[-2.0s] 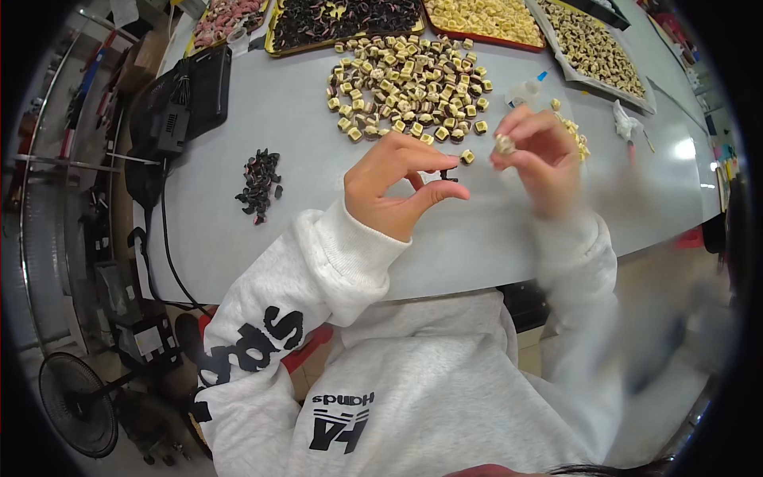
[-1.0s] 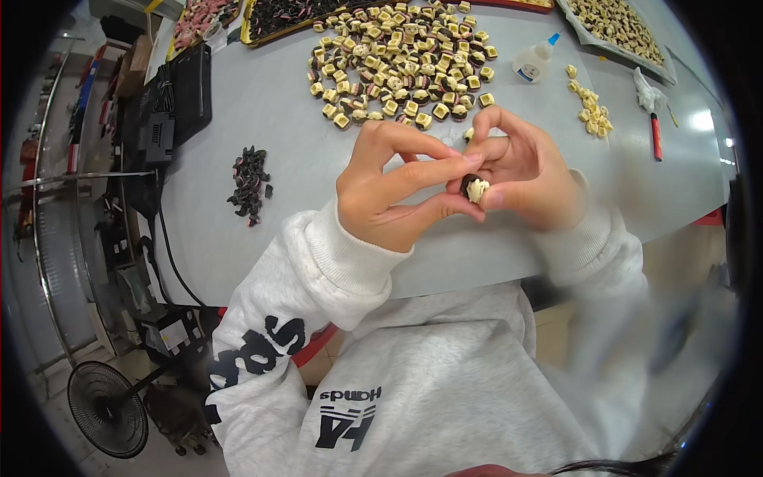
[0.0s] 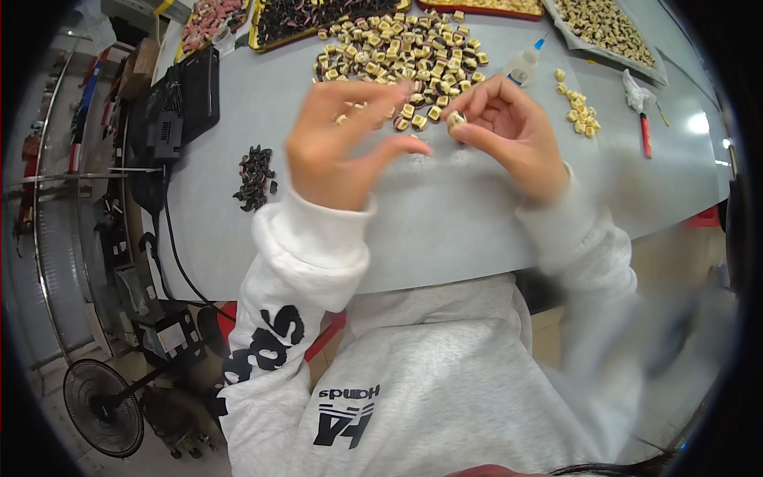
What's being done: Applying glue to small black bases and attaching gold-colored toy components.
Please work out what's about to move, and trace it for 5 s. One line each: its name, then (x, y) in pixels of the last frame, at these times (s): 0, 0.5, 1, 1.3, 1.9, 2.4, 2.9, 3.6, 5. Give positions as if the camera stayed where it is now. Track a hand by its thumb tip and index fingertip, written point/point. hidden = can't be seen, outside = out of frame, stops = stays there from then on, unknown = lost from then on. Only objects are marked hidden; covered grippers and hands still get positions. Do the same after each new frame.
glue bottle with blue nozzle: (521, 69) (521, 69) (515, 63) (522, 59) hidden hidden (515, 119) (506, 127) (511, 124)
gold toy head: (455, 120) (410, 142) stops
small black curved base: hidden hidden (269, 143) (252, 136) (349, 155) (467, 191) (461, 206) stops
left hand: (412, 140)/(405, 98) (260, 150)/(252, 140) (267, 152)/(259, 146) (256, 140)/(250, 136) (439, 145)/(440, 118) (471, 204)/(476, 166) (472, 247)/(463, 152) (474, 249)/(463, 151) (472, 250)/(458, 157)
right hand: (461, 138)/(478, 114) (544, 67)/(564, 56) (519, 66)/(525, 51) (525, 62)/(531, 47) unknown

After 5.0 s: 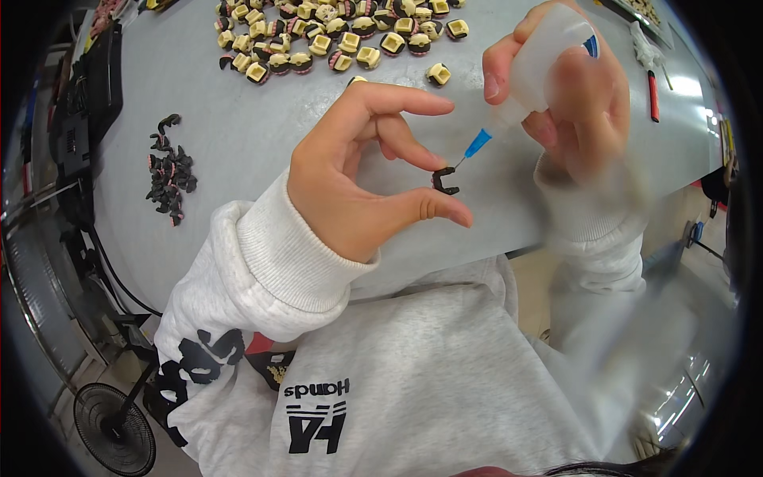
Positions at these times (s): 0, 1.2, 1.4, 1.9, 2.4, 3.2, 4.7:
glue bottle with blue nozzle: (544, 62) outside stops
small black curved base: (444, 180) (429, 138) (428, 134) (422, 131) (393, 123) (397, 127) hidden
gold toy head: hidden hidden hidden hidden (447, 76) (415, 123) hidden
left hand: (458, 232)/(435, 102) (451, 170)/(411, 83) (450, 166)/(410, 81) (448, 166)/(407, 78) (427, 153)/(362, 81) (413, 153)/(362, 99) (177, 125)/(166, 100)
right hand: (593, 38)/(528, 36) (575, 2)/outside (568, 9)/outside unknown

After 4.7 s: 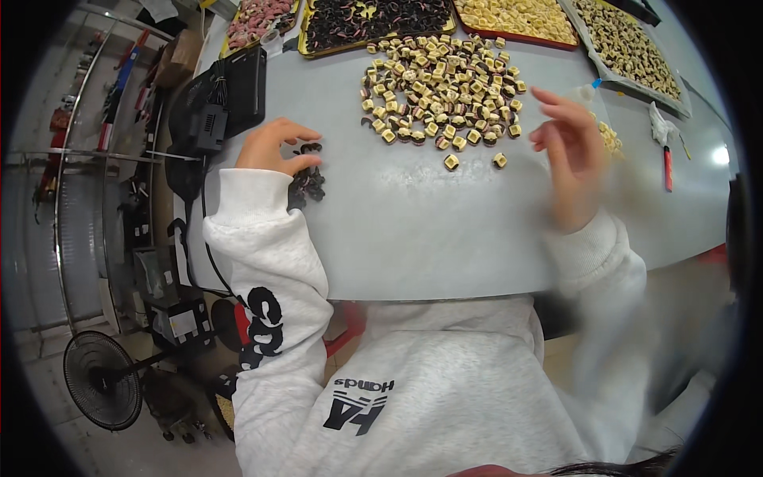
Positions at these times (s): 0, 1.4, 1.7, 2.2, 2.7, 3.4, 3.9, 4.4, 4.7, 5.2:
glue bottle with blue nozzle: (581, 98) (534, 100) (559, 128) (538, 152) (538, 158) (546, 155) (559, 143) (571, 133) (588, 96) (584, 116)
small black curved base: hidden hidden (463, 203) (465, 220) (466, 222) (468, 220) (467, 216) (464, 209) (459, 190) (451, 182)
left hand: (313, 153)/(310, 132) (440, 196)/(444, 172) (461, 213)/(466, 193) (463, 240)/(474, 211) (465, 241)/(475, 213) (469, 243)/(476, 210) (469, 239)/(475, 207) (464, 225)/(471, 203) (455, 201)/(465, 189) (445, 186)/(455, 177)
right hand: (549, 128)/(551, 109) (535, 105)/(529, 92) (578, 117)/(548, 108) (549, 149)/(525, 147) (545, 154)/(523, 153) (563, 154)/(535, 149) unknown

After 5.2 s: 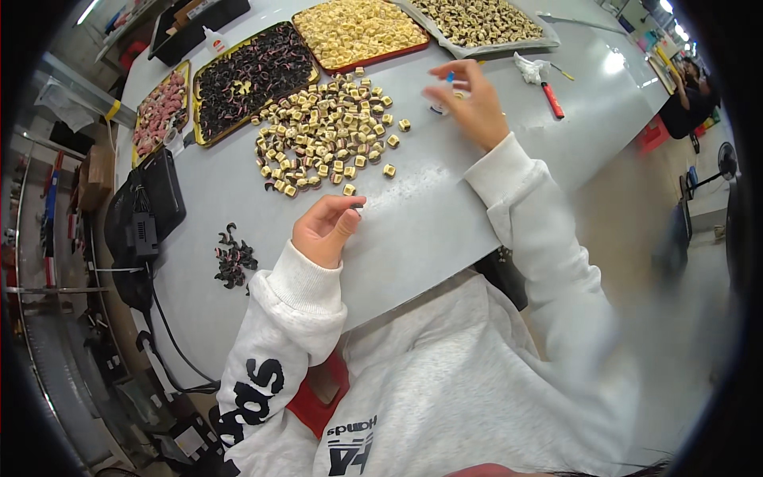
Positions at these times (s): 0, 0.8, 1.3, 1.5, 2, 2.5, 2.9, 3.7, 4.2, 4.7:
small black curved base: (356, 207) (352, 198) (346, 202) (349, 205) (361, 218) (360, 215) (366, 220) hidden hidden hidden
gold toy head: hidden hidden (438, 110) (397, 176) (374, 218) (373, 218) (376, 223) (397, 232) (378, 154) (408, 167)
left hand: (351, 212)/(360, 202) (345, 201)/(356, 197) (360, 213)/(351, 195) (365, 217)/(349, 194) (378, 236)/(359, 205) (375, 233)/(361, 198) (377, 237)/(363, 204) (384, 241)/(387, 219) (235, 213)/(227, 195) (238, 224)/(233, 211)
right hand: (442, 81)/(451, 69) (486, 91)/(491, 84) (443, 110)/(430, 101) (403, 168)/(390, 162) (379, 205)/(370, 217) (377, 204)/(371, 215) (380, 216)/(364, 215) (396, 243)/(381, 221) (392, 145)/(380, 128) (462, 85)/(478, 70)

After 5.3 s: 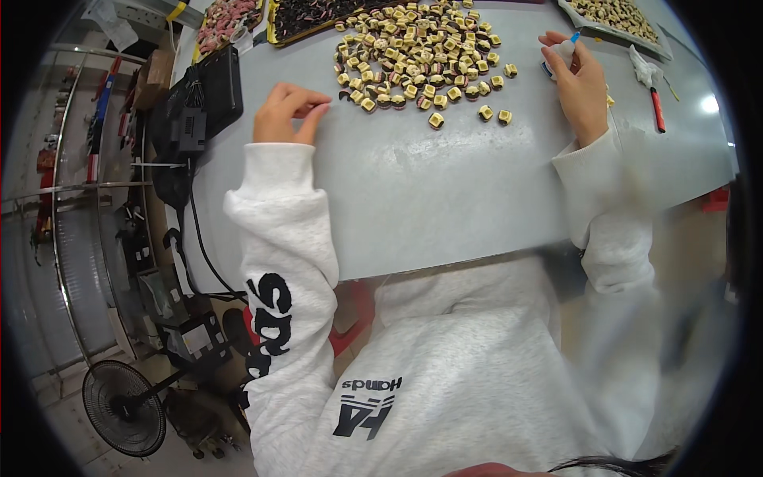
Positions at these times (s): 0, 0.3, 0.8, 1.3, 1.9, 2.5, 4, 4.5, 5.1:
glue bottle with blue nozzle: (560, 57) (550, 59) (549, 53) (536, 58) (519, 95) (516, 99) hidden (555, 66) (560, 45)
small black curved base: (343, 94) (343, 94) (390, 120) (450, 158) (465, 174) (465, 177) (464, 175) (461, 172) (438, 145)
left hand: (321, 109)/(322, 96) (347, 100)/(348, 91) (287, 109)/(285, 102) (441, 174)/(446, 147) (458, 196)/(451, 163) (459, 201)/(448, 165) (460, 198)/(446, 163) (456, 195)/(443, 159) (439, 164)/(423, 137)
right hand: (546, 49)/(548, 36) (543, 46)/(540, 35) (551, 43)/(545, 25) (552, 57)/(523, 39) (538, 92)/(510, 91) (519, 92)/(514, 98) unknown

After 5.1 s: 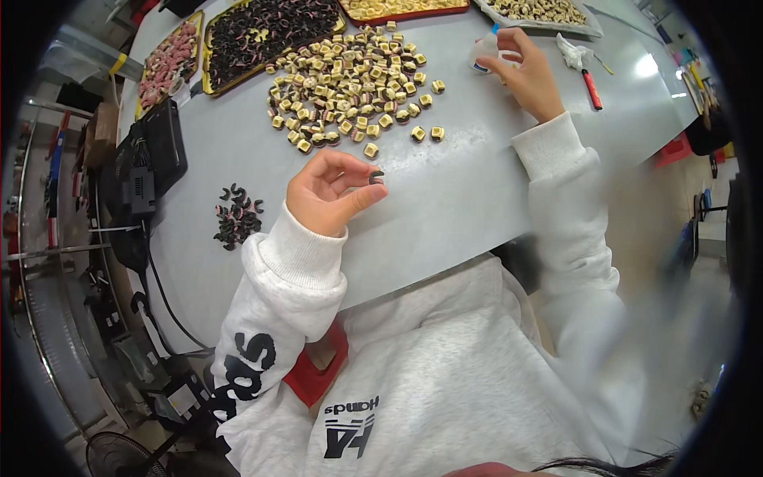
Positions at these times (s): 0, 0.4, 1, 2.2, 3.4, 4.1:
small black curved base: (376, 176) (373, 170) (389, 183) (368, 154) (342, 143) hidden
gold toy head: hidden hidden (403, 188) (368, 165) (348, 143) hidden
left hand: (380, 194)/(361, 170) (377, 186)/(358, 163) (387, 197)/(375, 171) (363, 167)/(365, 148) (355, 153)/(339, 128) (236, 184)/(226, 176)
right hand: (484, 54)/(497, 35) (497, 71)/(502, 54) (419, 197)/(415, 177) (436, 150)/(436, 124) (463, 130)/(470, 107) (484, 54)/(512, 39)

